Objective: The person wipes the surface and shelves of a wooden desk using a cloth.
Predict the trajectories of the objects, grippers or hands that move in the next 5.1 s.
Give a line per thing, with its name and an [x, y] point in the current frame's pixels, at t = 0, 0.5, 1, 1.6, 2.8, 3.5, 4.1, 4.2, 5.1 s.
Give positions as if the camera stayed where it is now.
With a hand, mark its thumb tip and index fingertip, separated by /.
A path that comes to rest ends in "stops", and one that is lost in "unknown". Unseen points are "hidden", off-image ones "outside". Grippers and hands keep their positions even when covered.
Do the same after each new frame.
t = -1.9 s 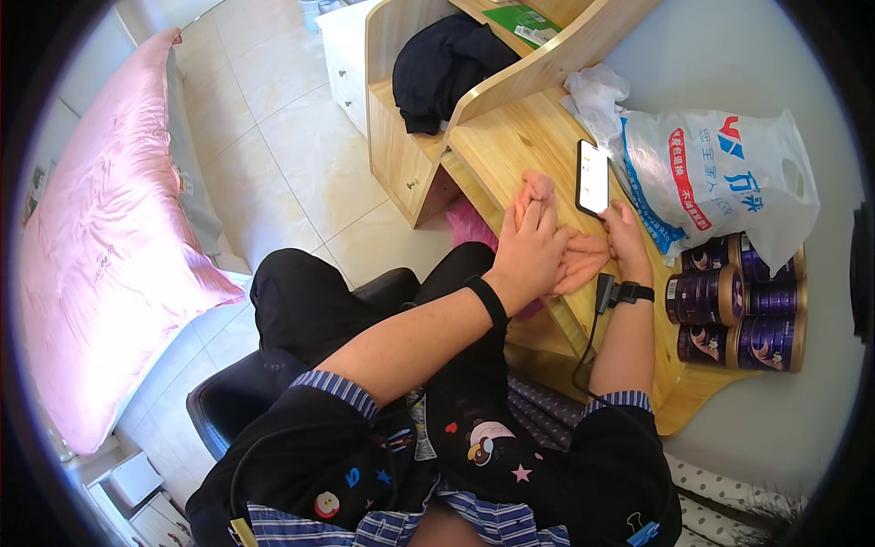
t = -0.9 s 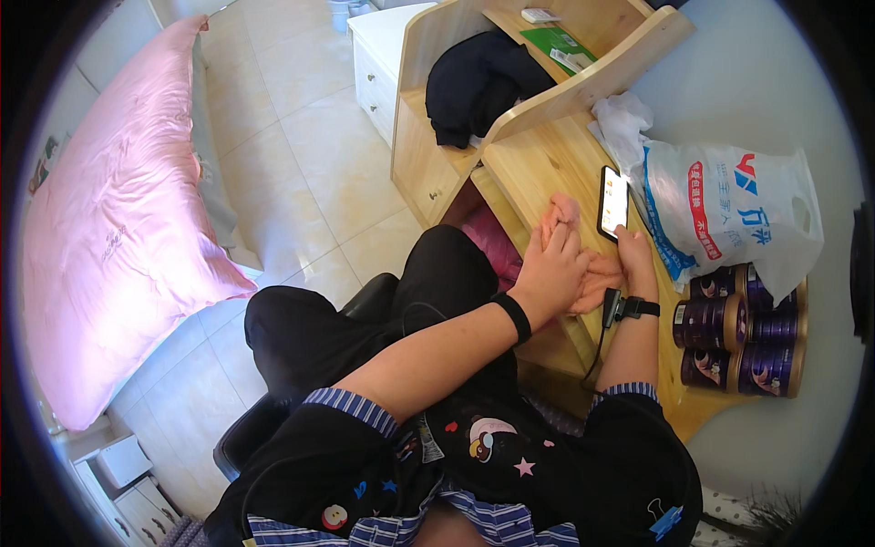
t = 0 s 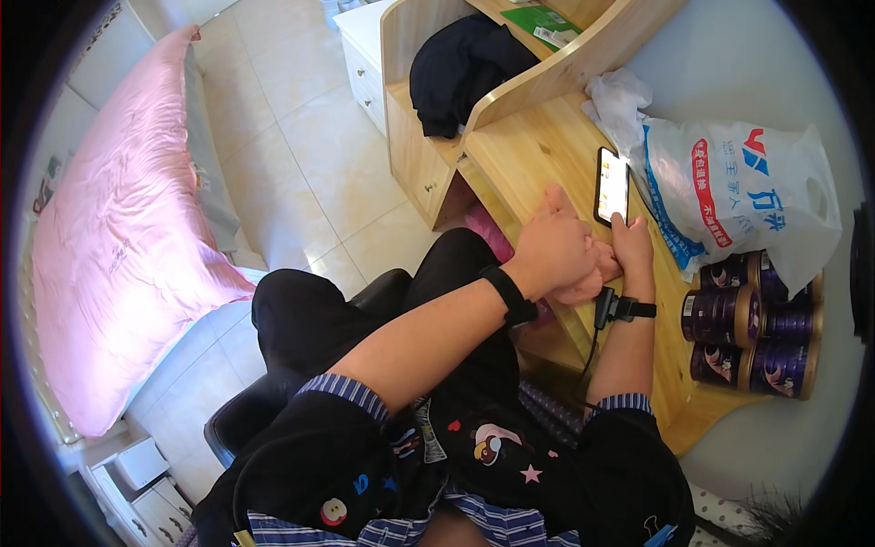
left hand: [586, 244]/[577, 241] [607, 290]/[610, 263] stops
right hand: [614, 211]/[630, 222] [638, 214]/[642, 216] [633, 216]/[631, 202] [630, 215]/[633, 198] [630, 221]/[629, 200] [630, 218]/[627, 200] [630, 219]/[627, 198] [629, 221]/[626, 199] [630, 210]/[627, 196]

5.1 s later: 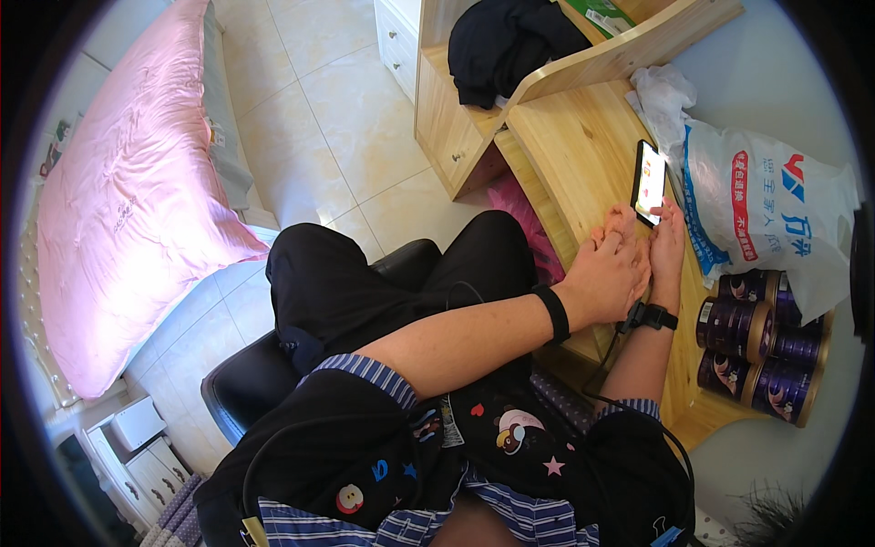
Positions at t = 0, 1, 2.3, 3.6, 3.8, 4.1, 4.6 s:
peach cleaning cloth: [625, 245] [624, 245] [615, 244] [588, 192] [629, 279] [629, 332] [650, 407]
left hand: [632, 287]/[638, 255] [632, 290]/[636, 261] [616, 260]/[615, 244] [590, 234]/[603, 194] [619, 306]/[658, 260] [638, 312]/[666, 302] [616, 207]/[623, 177]
right hand: [664, 208]/[662, 193] [666, 211]/[669, 189] [659, 221]/[663, 203] [598, 203]/[612, 194] [640, 264]/[656, 251] [639, 327]/[659, 325] [660, 405]/[669, 399]

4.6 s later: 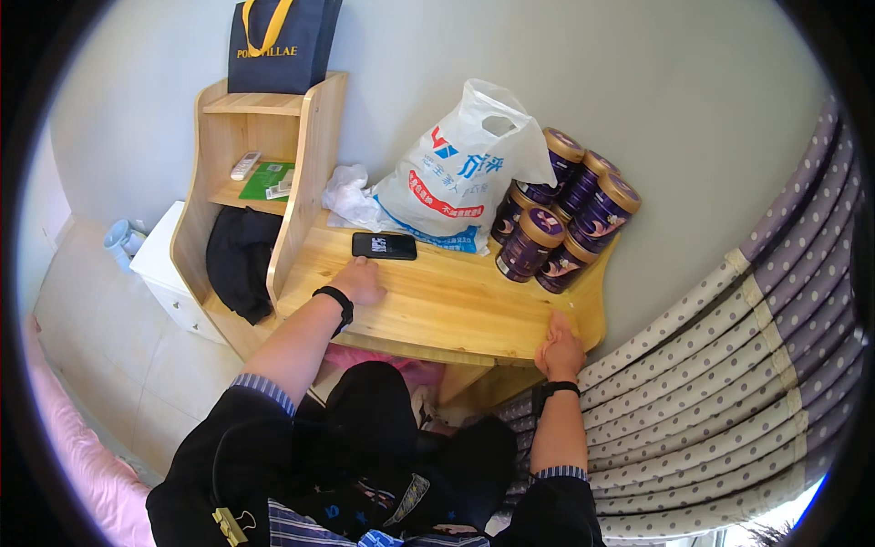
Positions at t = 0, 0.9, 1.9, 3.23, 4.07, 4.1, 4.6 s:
peach cleaning cloth: [552, 342] [363, 298] [326, 309] [555, 340] [340, 354] [334, 350] [328, 367]
wooden sliding keyboard tray: [417, 351] [417, 351] hidden [391, 344] [387, 380] [385, 377] [375, 375]
left hand: [384, 289]/[372, 267] [394, 379]/[377, 356] [325, 333]/[326, 335] [351, 329]/[362, 343] [346, 389]/[354, 383] stops
right hand: [555, 333]/[557, 323] [344, 305]/[346, 265] [326, 314]/[332, 313] [541, 331]/[538, 327] [321, 355]/[317, 341] [312, 349]/[309, 337] [314, 368]/[313, 368]

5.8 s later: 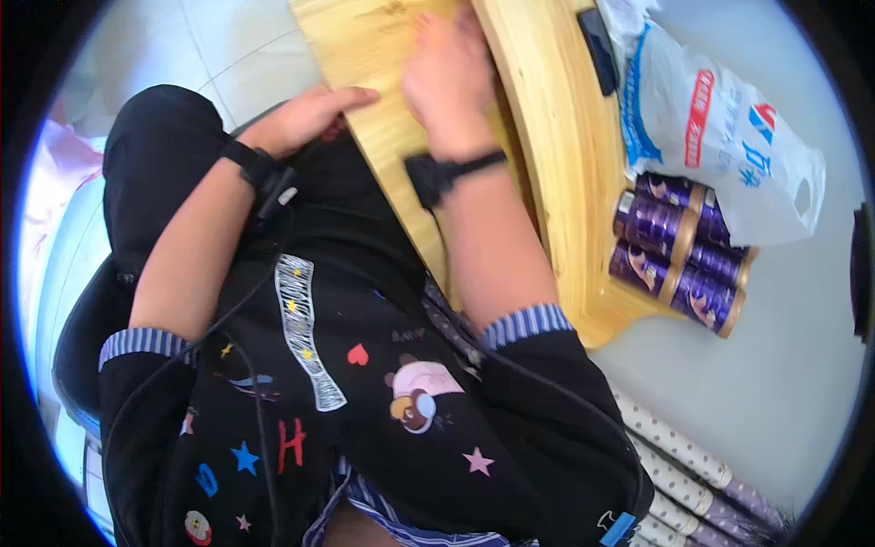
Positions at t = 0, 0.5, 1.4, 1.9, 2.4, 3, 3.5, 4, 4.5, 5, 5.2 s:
peach cleaning cloth: [440, 48] [471, 270] [568, 309] [519, 74] [563, 309] [546, 79] [564, 284] outside hidden hidden hidden
wooden sliding keyboard tray: [417, 130] [414, 135] [435, 151] [418, 128] [453, 142] [463, 137] [460, 113] [418, 55] hidden hidden hidden
left hand: [368, 91]/[352, 118] [356, 97]/[346, 121] [358, 91]/[342, 117] [345, 73]/[346, 82] [426, 51]/[413, 67] [442, 38]/[452, 53] [433, 67]/[433, 78] [232, 29]/[239, 42] [159, 129]/[170, 134] [95, 235]/[107, 225] [65, 409]/[67, 394]
right hand: [428, 39]/[441, 29] [471, 246]/[489, 213] [581, 282]/[575, 274] [514, 74]/[526, 57] [563, 299]/[568, 286] [537, 94]/[555, 106] [571, 243]/[577, 232] outside outside [138, 67]/[144, 49] [86, 157]/[95, 139]

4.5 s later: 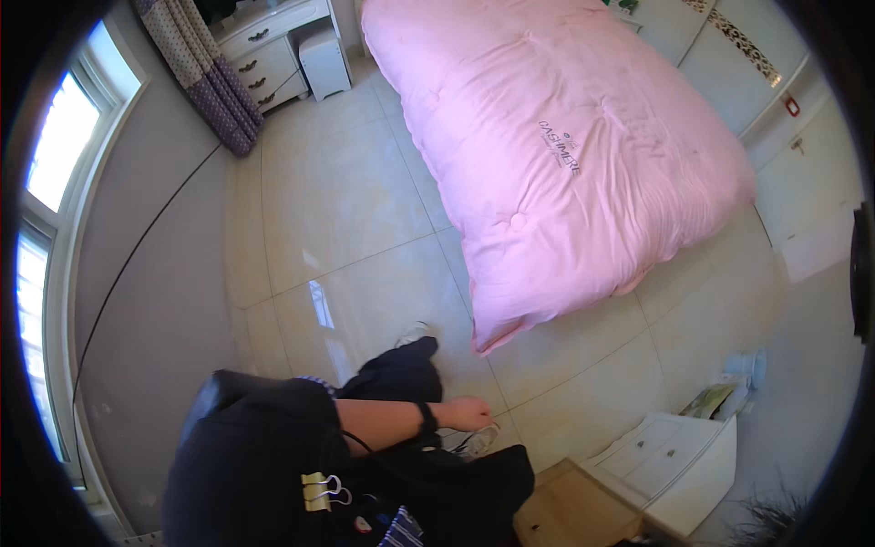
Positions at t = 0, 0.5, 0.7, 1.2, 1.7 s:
peach cleaning cloth: hidden hidden hidden [420, 197] [154, 102]
left hand: [493, 421]/[485, 420] [445, 336]/[446, 350] [342, 219]/[351, 235] [111, 215]/[97, 213] [122, 219]/[109, 211]
right hand: [573, 537]/[598, 540] [549, 434]/[564, 427] [507, 386]/[518, 383] [388, 190]/[394, 202] [143, 108]/[149, 107]

